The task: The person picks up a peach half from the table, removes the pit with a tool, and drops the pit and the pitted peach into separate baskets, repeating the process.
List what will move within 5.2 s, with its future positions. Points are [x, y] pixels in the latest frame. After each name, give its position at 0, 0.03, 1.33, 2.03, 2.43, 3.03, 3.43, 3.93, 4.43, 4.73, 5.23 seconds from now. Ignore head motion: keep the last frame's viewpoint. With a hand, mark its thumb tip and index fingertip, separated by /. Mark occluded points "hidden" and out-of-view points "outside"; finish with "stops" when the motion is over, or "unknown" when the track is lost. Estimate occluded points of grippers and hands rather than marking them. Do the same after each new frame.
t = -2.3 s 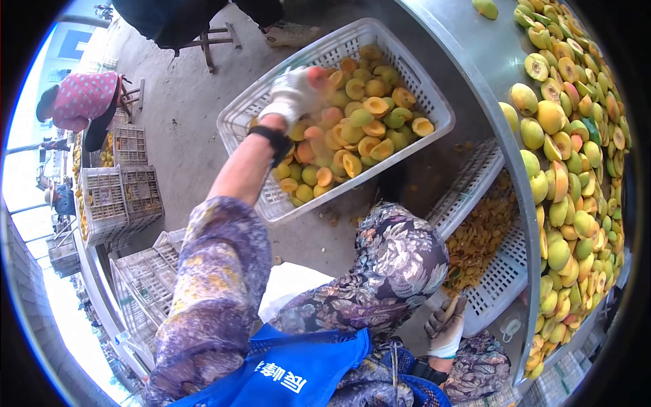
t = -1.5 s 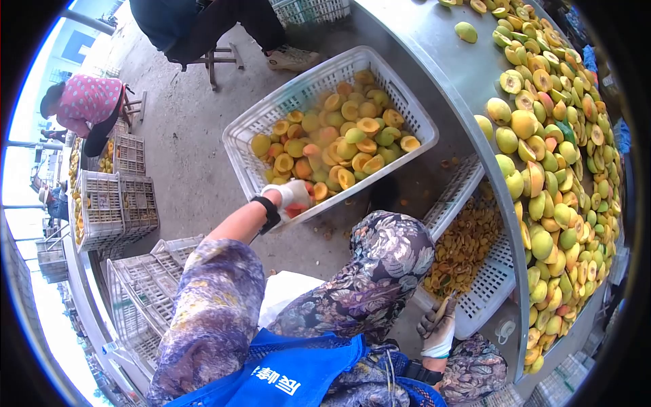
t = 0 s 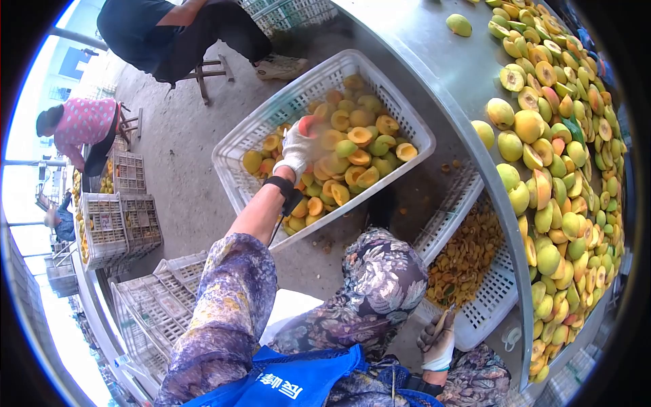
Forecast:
metal pitting tool with wooden handle: [440, 323] [440, 323] [477, 339] [523, 387] [519, 374] [497, 374] [490, 365] [481, 363] [482, 366] [486, 369] [494, 372]
orange-yellow peach half: hidden hidden hidden [529, 363] [514, 387] [506, 367] [507, 377] [502, 376] [503, 380] [508, 385] [515, 387]
left hand: [312, 127]/[316, 119] [311, 126]/[315, 118] [545, 222]/[562, 213] [545, 360]/[555, 341] [526, 384]/[542, 365] [521, 360]/[532, 343] [520, 372]/[528, 359] [517, 371]/[519, 360] [518, 380]/[520, 361] [524, 382]/[522, 368] [526, 388]/[527, 370]
right hand: [455, 312]/[437, 322] [455, 312]/[437, 322] [486, 343]/[458, 338] [522, 392]/[509, 383] [512, 374]/[506, 375] [494, 379]/[492, 373] [490, 368]/[487, 362] [482, 367]/[475, 359] [482, 374]/[472, 361] [484, 378]/[474, 365] [492, 379]/[488, 366]

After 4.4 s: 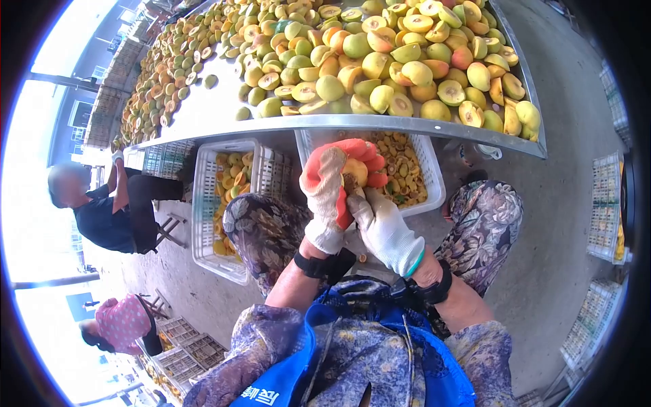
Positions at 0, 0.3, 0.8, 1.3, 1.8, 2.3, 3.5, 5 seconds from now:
metal pitting tool with wooden handle: [355, 191] [358, 189] [364, 181] [367, 177] [369, 179] [343, 174] [371, 169] [352, 172]
orange-yellow peach half: [354, 173] [356, 169] [364, 159] [369, 154] [375, 155] [331, 152] hidden hidden
yellow-green peach half: [243, 114] [243, 114] [243, 114] [243, 114] [243, 114] [243, 114] [245, 117] [343, 157]
left hand: [334, 154]/[357, 145] [336, 147]/[362, 144] [346, 144]/[369, 137] [353, 137]/[378, 138] [369, 131]/[388, 137] [304, 127]/[343, 112] [239, 111]/[228, 106] [326, 136]/[351, 120]
right hand: [349, 195]/[349, 200] [352, 195]/[349, 200] [356, 187]/[353, 186] [364, 176]/[355, 197] [366, 174]/[371, 211] [334, 177]/[335, 190] [379, 152]/[365, 179] [347, 174]/[353, 177]

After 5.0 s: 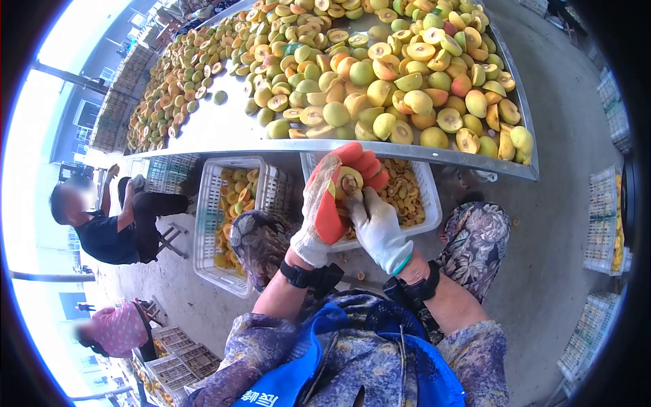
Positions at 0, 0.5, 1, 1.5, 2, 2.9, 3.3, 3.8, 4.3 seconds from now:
metal pitting tool with wooden handle: [355, 195] [357, 196] [360, 195] [364, 185] [361, 197] [347, 211] [354, 203] [351, 204] [345, 209]
yellow-green peach half: [347, 182] [353, 182] [350, 184] [341, 173] [355, 181] [340, 194] [344, 188] [345, 186] [337, 193]
peach pit: [349, 184] [354, 186] [356, 186] [358, 186] [360, 186] [341, 199] hidden hidden hidden
left hand: [333, 163]/[356, 148] [340, 170]/[363, 156] [345, 160]/[369, 154] [335, 161]/[343, 143] [346, 170]/[354, 151] [329, 159]/[358, 175] [322, 163]/[359, 168] [340, 157]/[355, 169] [329, 166]/[346, 180]
right hand: [350, 197]/[356, 200] [352, 200]/[357, 200] [351, 200]/[357, 199] [362, 190]/[356, 194] [353, 199]/[357, 205] [344, 207]/[342, 207] [345, 202]/[338, 199] [344, 203]/[338, 200] [337, 206]/[325, 203]

